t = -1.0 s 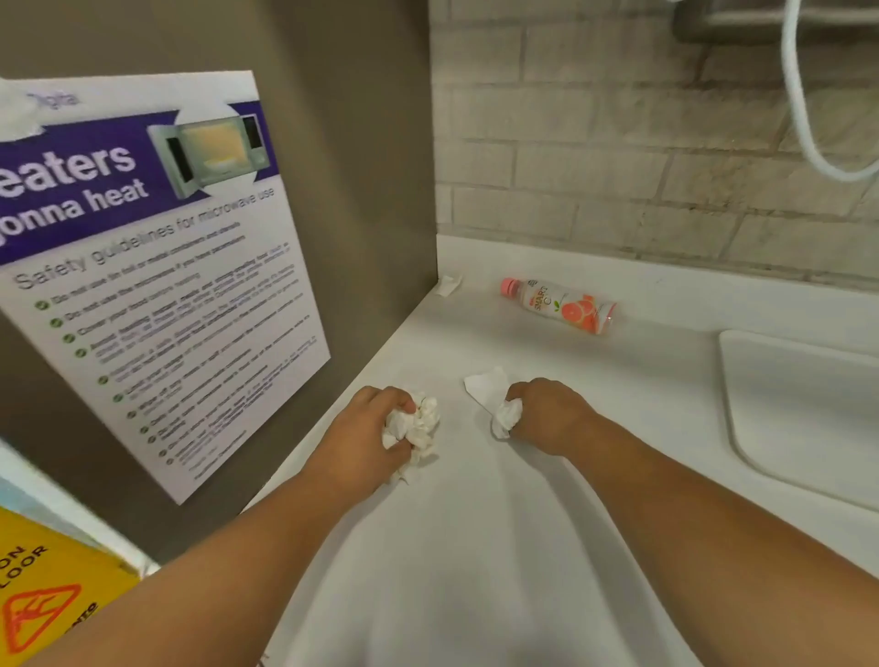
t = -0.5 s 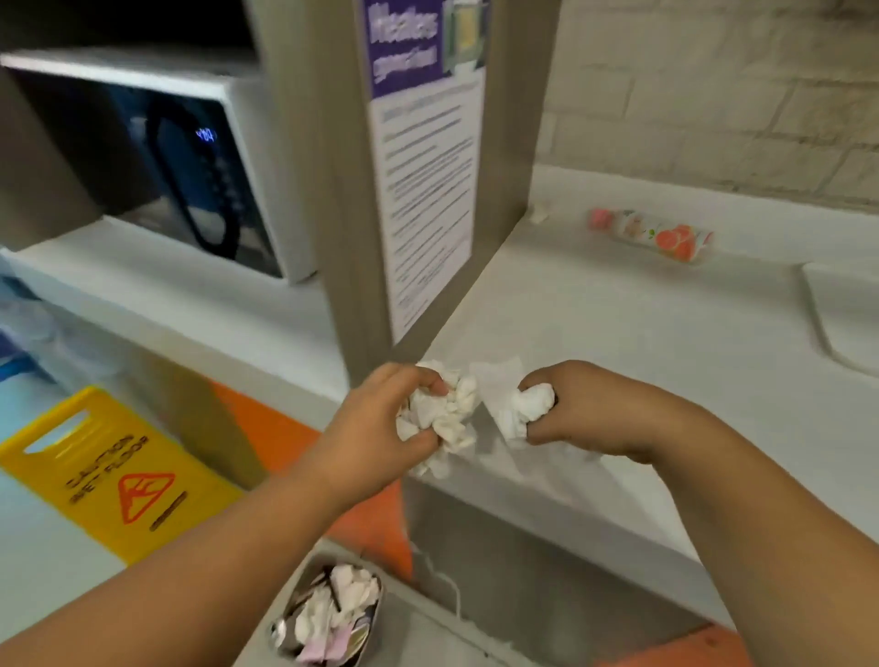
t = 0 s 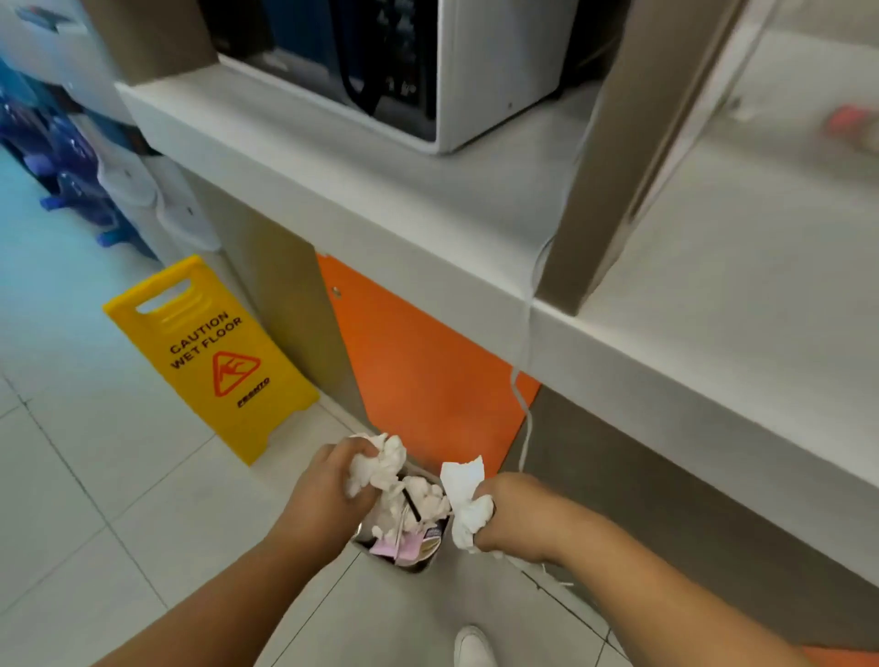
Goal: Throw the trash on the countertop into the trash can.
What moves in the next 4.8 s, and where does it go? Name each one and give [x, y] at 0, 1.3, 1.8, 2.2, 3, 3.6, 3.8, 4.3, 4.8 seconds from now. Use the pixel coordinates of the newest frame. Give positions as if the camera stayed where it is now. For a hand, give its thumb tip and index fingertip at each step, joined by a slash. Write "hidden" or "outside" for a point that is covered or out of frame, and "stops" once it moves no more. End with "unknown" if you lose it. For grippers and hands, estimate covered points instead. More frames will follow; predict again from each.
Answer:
large crumpled tissue wad: [378, 463] [383, 506] [384, 512] stops
white napkin with a pointed flap: [467, 502] [408, 485] stops
left hand: [376, 484]/[380, 456] [405, 536]/[393, 506] [403, 535]/[370, 498] [371, 527]/[350, 524] [354, 536]/[344, 539] [332, 517]/[320, 504] [354, 453]/[359, 430] [742, 296]/[780, 274] outside
right hand: [479, 536]/[479, 536] [407, 527]/[403, 495] [416, 533]/[419, 488] [431, 531]/[424, 487] [433, 524]/[426, 488] [430, 504]/[424, 476] [433, 475]/[421, 466] [828, 251]/[814, 227] outside

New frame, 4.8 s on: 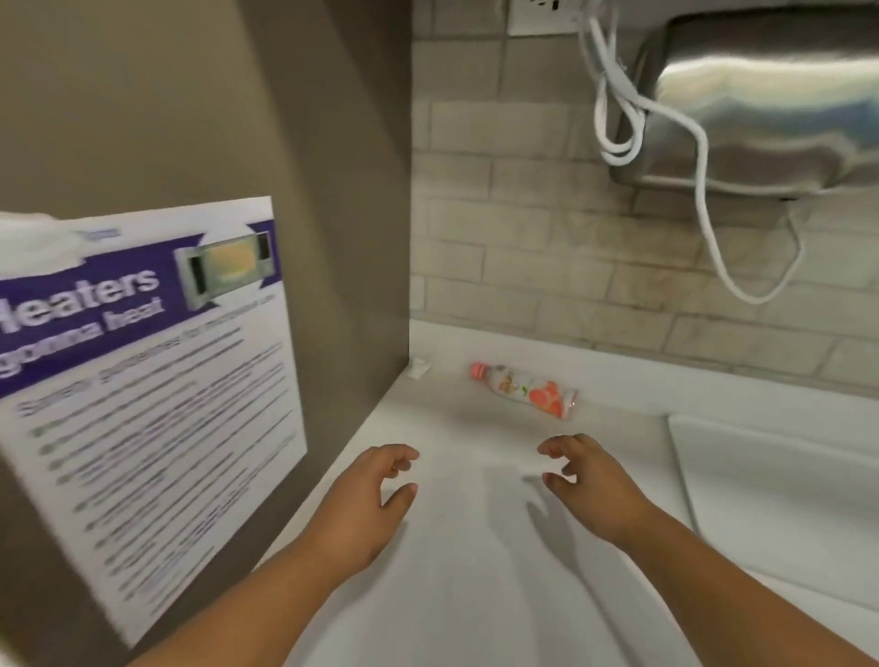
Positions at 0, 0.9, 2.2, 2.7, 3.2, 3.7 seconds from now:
small white paper scrap: [418, 369] hidden outside outside outside outside
plastic drink bottle with pink cap: [526, 389] [516, 389] [422, 586] outside outside outside
left hand: [414, 483]/[422, 454] [439, 384]/[431, 353] outside outside outside outside
right hand: [545, 474]/[534, 449] [538, 396]/[537, 368] [473, 607]/[464, 565] outside outside outside

